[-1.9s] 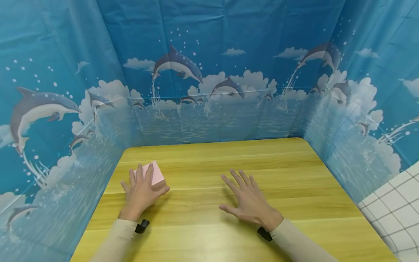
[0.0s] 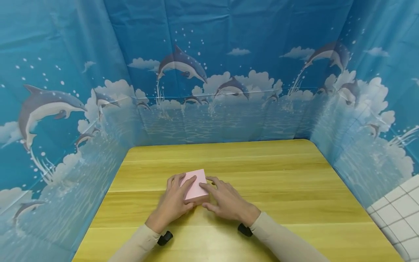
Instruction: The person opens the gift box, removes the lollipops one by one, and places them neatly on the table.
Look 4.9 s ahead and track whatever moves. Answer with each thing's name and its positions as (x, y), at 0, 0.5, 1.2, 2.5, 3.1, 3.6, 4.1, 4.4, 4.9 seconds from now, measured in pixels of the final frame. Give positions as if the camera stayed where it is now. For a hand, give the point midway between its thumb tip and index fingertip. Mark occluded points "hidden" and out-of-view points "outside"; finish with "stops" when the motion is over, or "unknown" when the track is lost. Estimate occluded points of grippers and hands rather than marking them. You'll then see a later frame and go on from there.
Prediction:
pink gift box lid: (194, 185) (202, 188) (213, 191) (223, 193) (223, 193) (223, 192) (223, 189) (222, 186) (217, 176)
pink gift box base: (198, 199) (201, 206) (206, 213) (219, 206) stops
left hand: (201, 190) (205, 191) (216, 195) (220, 194) (221, 194) (220, 193) (220, 191) (219, 187) (215, 176)
right hand: (207, 194) (214, 196) (227, 200) (237, 194) (237, 194) (237, 193) (237, 190) (237, 187) (233, 171)

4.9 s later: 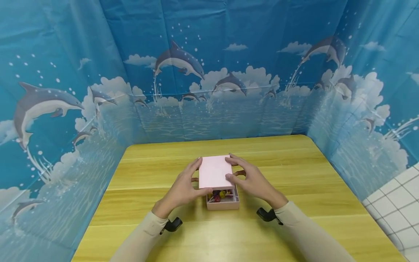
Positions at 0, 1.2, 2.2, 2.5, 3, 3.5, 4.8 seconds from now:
pink gift box lid: (215, 172) (193, 161) (178, 168) (176, 172) (177, 175) (177, 179) (177, 179)
left hand: (214, 173) (191, 157) (175, 167) (174, 173) (175, 180) (175, 181) (212, 185)
right hand: (232, 167) (214, 160) (198, 170) (196, 175) (195, 179) (194, 181) (215, 180)

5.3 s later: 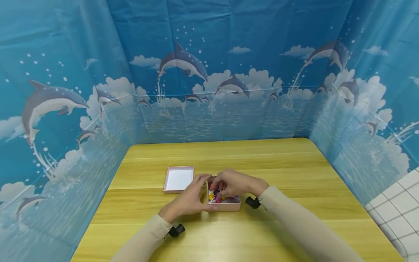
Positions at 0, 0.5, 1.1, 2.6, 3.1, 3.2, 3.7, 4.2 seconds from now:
purple lollipop: (217, 194) (217, 194) (218, 192) (219, 187) (221, 180) (221, 178) (227, 171) (239, 169)
right hand: (221, 194) (220, 200) (220, 194) (224, 183) (228, 176) (230, 175) (239, 172) (252, 170)

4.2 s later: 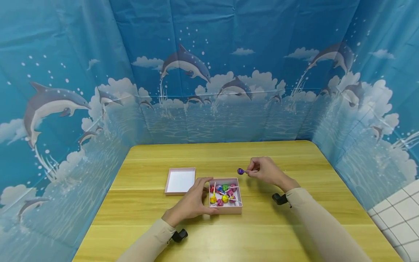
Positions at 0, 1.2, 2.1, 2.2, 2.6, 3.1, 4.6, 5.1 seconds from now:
pink lollipop: (220, 202) (220, 202) (220, 202) (220, 202) (220, 202) (220, 201) (221, 186) (232, 177)
right hand: (254, 173) (256, 177) (233, 183) (229, 188) (223, 197) (225, 202) (228, 186) (238, 177)

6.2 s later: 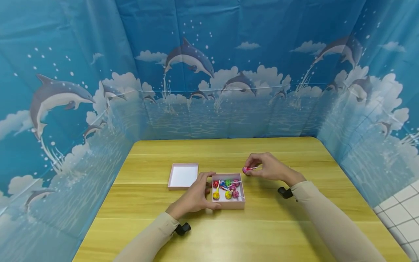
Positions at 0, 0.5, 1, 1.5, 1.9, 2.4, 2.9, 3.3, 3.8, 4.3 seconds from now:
pink lollipop: (245, 170) (248, 170) (249, 172) (250, 175) (250, 177) (249, 177) (249, 177) (249, 177) hidden hidden
right hand: (251, 171) (253, 169) (255, 173) (256, 176) (255, 177) (255, 177) (255, 176) (255, 176) (250, 174) (240, 179)

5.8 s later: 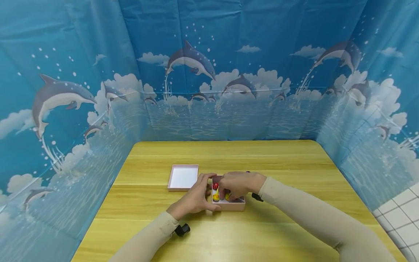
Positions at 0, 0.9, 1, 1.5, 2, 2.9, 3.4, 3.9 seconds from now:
yellow lollipop: (228, 196) (225, 191) (225, 191) (226, 188) (231, 184) (249, 180) (250, 184) (250, 185)
right hand: (232, 200) (229, 193) (229, 193) (231, 189) (235, 183) (254, 181) (255, 184) (255, 184)

